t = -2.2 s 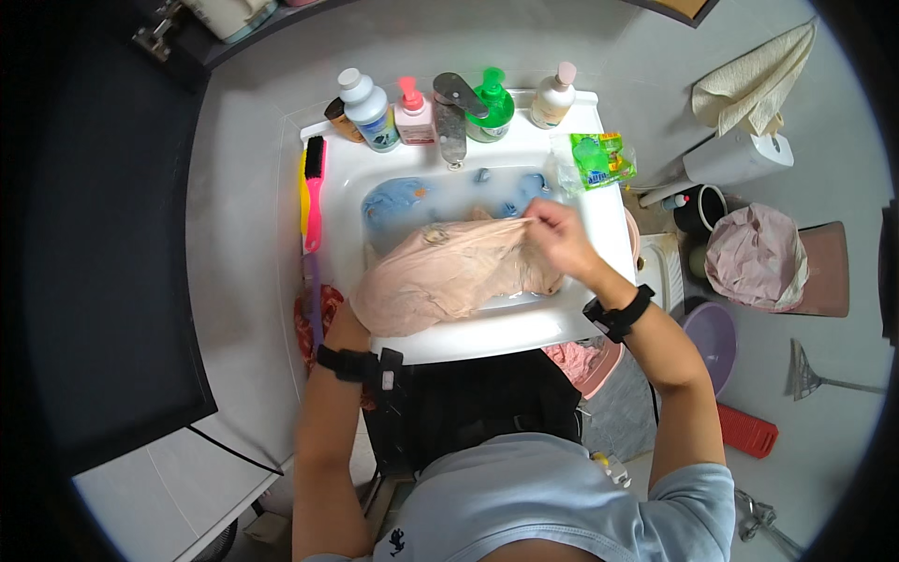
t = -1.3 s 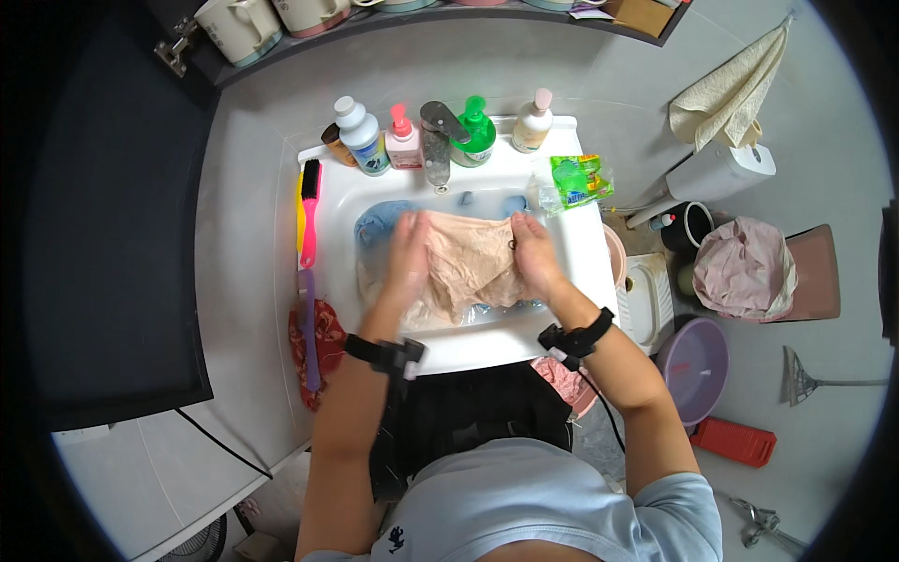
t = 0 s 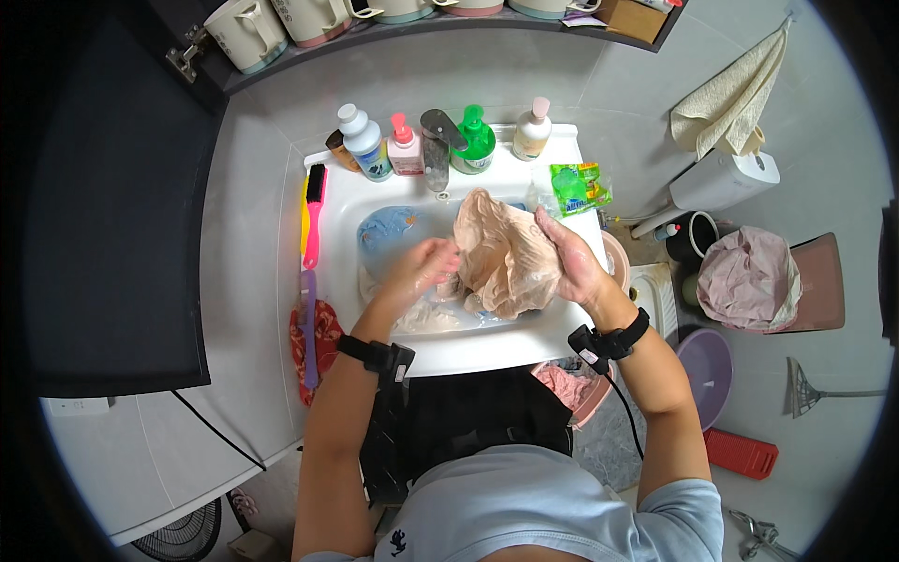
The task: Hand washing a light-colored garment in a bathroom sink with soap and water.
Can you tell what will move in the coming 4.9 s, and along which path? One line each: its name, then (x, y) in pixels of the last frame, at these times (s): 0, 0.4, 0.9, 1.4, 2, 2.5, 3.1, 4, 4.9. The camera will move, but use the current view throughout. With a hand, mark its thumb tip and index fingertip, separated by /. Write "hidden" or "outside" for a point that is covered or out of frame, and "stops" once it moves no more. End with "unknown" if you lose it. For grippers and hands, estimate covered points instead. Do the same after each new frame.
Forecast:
light peach garment: (503, 257) (501, 253) (479, 260) (476, 259) (471, 255) (488, 299) (490, 254) (492, 262) (514, 255)
left hand: (446, 236)/(446, 241) (444, 225)/(443, 227) (432, 222)/(447, 228) (470, 196)/(476, 190) (428, 209)/(427, 207) (505, 230)/(497, 234) (453, 210)/(460, 223) (460, 191)/(452, 211) (470, 229)/(464, 220)
right hand: (540, 208)/(507, 217) (560, 207)/(525, 212) (544, 224)/(513, 221) (478, 248)/(469, 218) (493, 209)/(483, 224) (498, 224)/(486, 231) (524, 195)/(504, 206) (508, 212)/(476, 222) (541, 209)/(511, 207)

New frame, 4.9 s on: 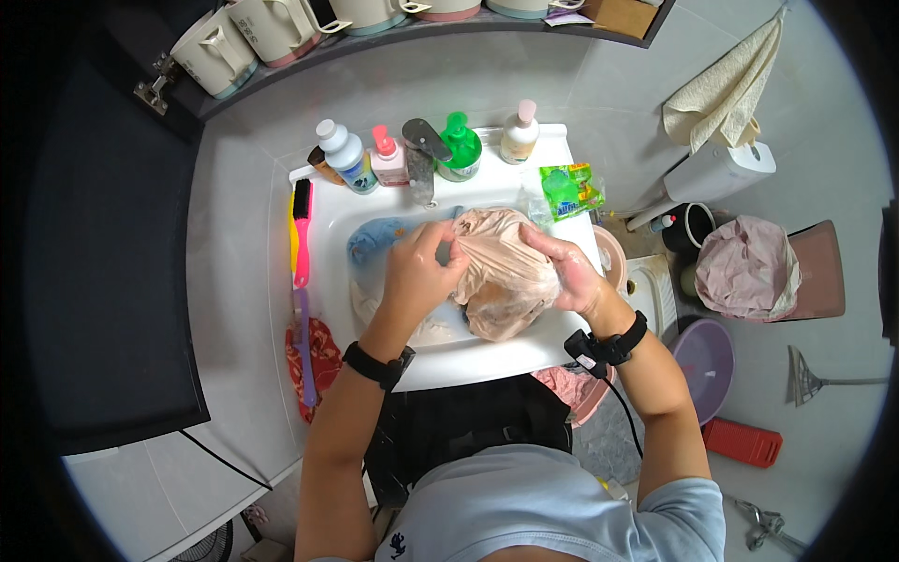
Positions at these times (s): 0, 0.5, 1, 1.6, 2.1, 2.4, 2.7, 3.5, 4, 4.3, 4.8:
light peach garment: (503, 271) (497, 269) (481, 297) (500, 290) (485, 293) (486, 275) (498, 266) (488, 285) (479, 257) (500, 244) (499, 235)
left hand: (457, 245)/(450, 237) (472, 231)/(475, 223) (474, 218)/(467, 234) (458, 216)/(468, 225) (477, 222)/(468, 223) (453, 207)/(449, 217) (468, 250)/(461, 239) (478, 212)/(462, 221) (425, 237)/(427, 229) (507, 237)/(496, 221) (522, 245)/(503, 239)
right hand: (529, 223)/(498, 220) (518, 217)/(504, 228) (478, 236)/(458, 242) (499, 213)/(465, 227) (478, 233)/(462, 244) (505, 215)/(473, 232) (525, 213)/(501, 215) (492, 220)/(466, 233) (517, 206)/(493, 220) (496, 228)/(464, 236) (505, 229)/(483, 243)

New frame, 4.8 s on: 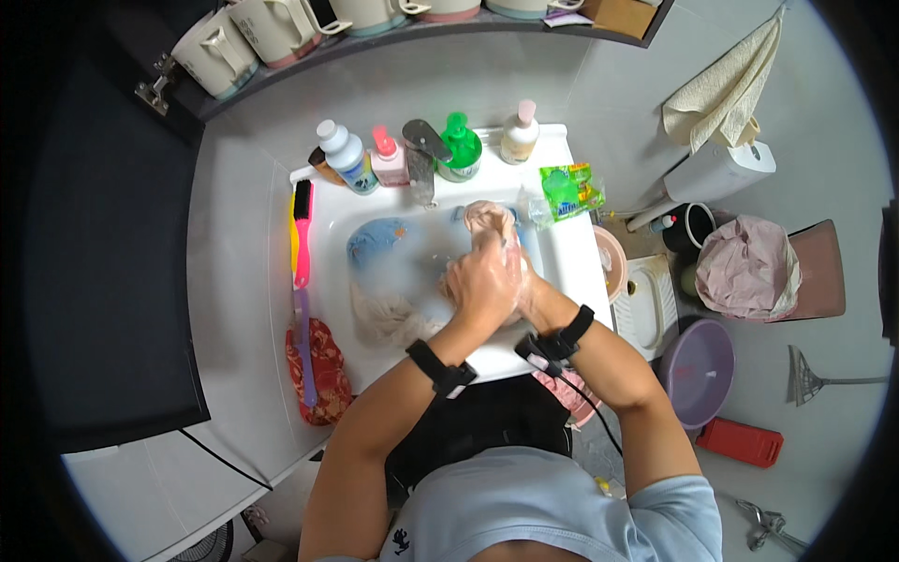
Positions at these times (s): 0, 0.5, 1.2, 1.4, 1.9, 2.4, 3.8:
light peach garment: (490, 236) (478, 255) (480, 255) (498, 294) (486, 273) (498, 244) (506, 259)
left hand: (514, 245)/(494, 240) (448, 249)/(442, 207) (507, 248)/(490, 246) (500, 236)/(488, 235) (470, 264)/(470, 254) (479, 216)/(468, 212) (508, 246)/(501, 234)
right hand: (496, 229)/(475, 244) (514, 205)/(490, 214) (500, 226)/(490, 239) (477, 238)/(464, 244) (495, 235)/(505, 246) (514, 216)/(486, 224) (504, 222)/(485, 233)

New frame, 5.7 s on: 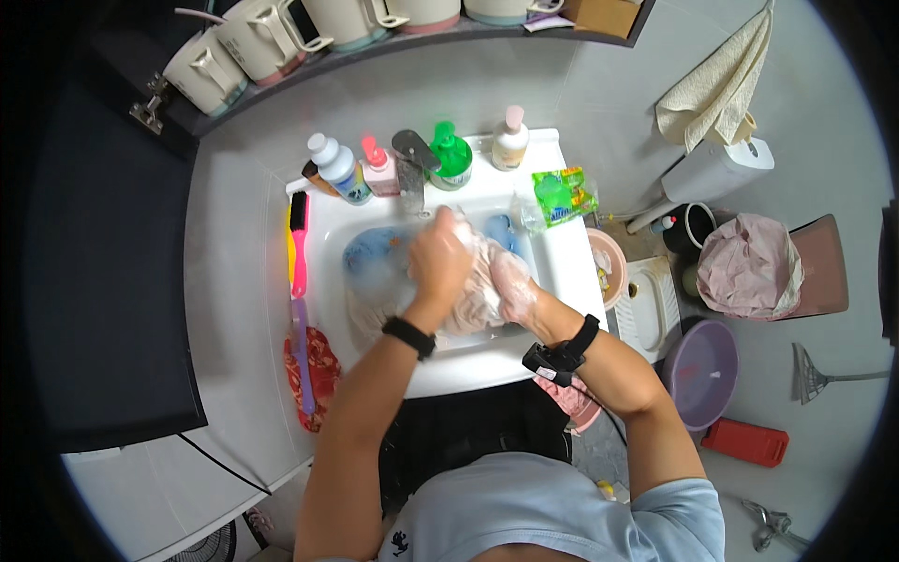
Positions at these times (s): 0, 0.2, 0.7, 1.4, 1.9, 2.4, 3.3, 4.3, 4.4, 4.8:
light peach garment: (476, 284) (479, 286) (465, 277) (486, 262) (474, 289) (476, 258) (474, 272) (497, 271) (493, 270) (477, 266)
left hand: (472, 239)/(465, 232) (462, 244)/(456, 232) (435, 219)/(427, 231) (508, 238)/(489, 249) (461, 223)/(446, 223) (428, 251)/(438, 230) (498, 251)/(486, 245) (446, 262)/(447, 260) (453, 274)/(457, 266) (437, 236)/(452, 215)
right hand: (474, 238)/(454, 238) (475, 242)/(453, 245) (493, 240)/(490, 258) (487, 237)/(467, 243) (489, 236)/(461, 245) (523, 206)/(502, 210) (515, 240)/(488, 246) (519, 208)/(485, 225) (519, 207)/(479, 226) (515, 213)/(485, 216)

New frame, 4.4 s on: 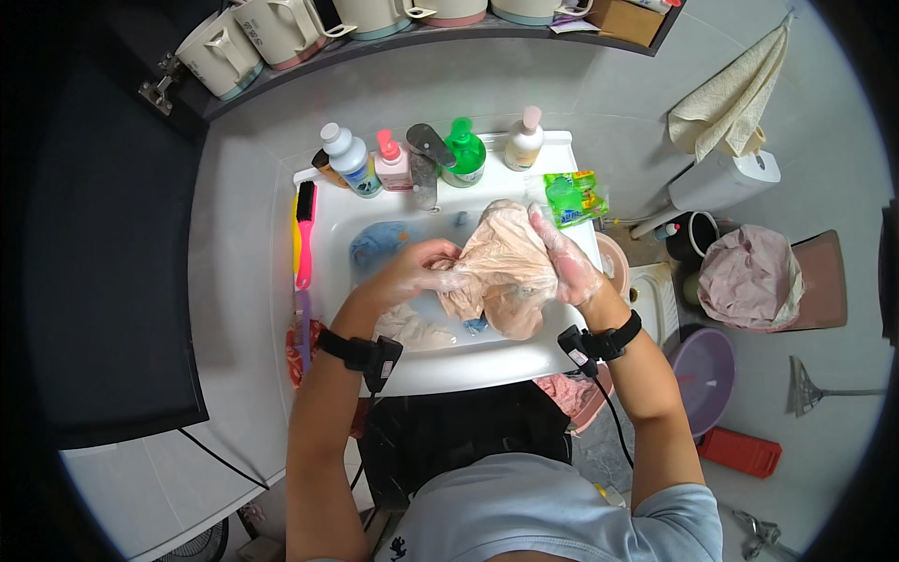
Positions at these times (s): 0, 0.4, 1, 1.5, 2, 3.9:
light peach garment: (504, 267) (489, 262) (497, 304) (487, 265) (491, 270) (483, 252)
left hand: (464, 269)/(467, 261) (452, 230)/(466, 210) (492, 227)/(477, 223) (426, 189)/(441, 204) (489, 222)/(480, 213) (519, 263)/(510, 267)
right hand: (533, 205)/(492, 222) (529, 211)/(498, 212) (490, 235)/(472, 235) (518, 210)/(490, 220) (515, 192)/(494, 210) (470, 252)/(460, 252)

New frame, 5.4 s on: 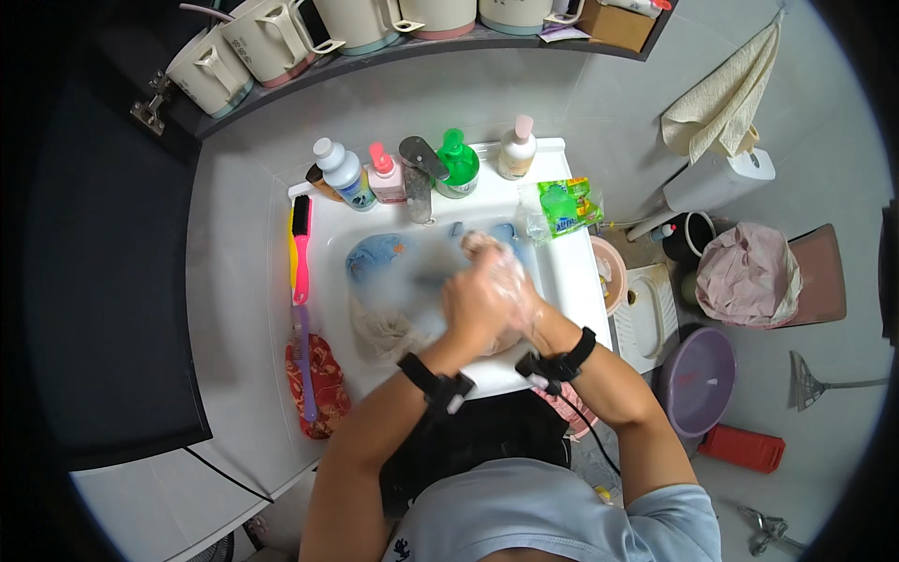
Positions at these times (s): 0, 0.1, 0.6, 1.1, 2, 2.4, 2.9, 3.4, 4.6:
light peach garment: (489, 263) (476, 305) (492, 281) (509, 280) (489, 274) (493, 307) (481, 291) (476, 285) (479, 293)
left hand: (462, 225)/(453, 230) (468, 234)/(460, 231) (416, 224)/(434, 234) (471, 255)/(484, 248) (448, 232)/(448, 237) (491, 239)/(478, 242) (443, 226)/(440, 248) (467, 246)/(461, 240) (432, 238)/(437, 247)
right hand: (483, 243)/(461, 244) (484, 243)/(458, 250) (539, 220)/(490, 235) (538, 229)/(493, 242) (524, 240)/(503, 245) (490, 238)/(468, 256) (496, 240)/(469, 250) (509, 225)/(480, 244) (500, 234)/(480, 244)

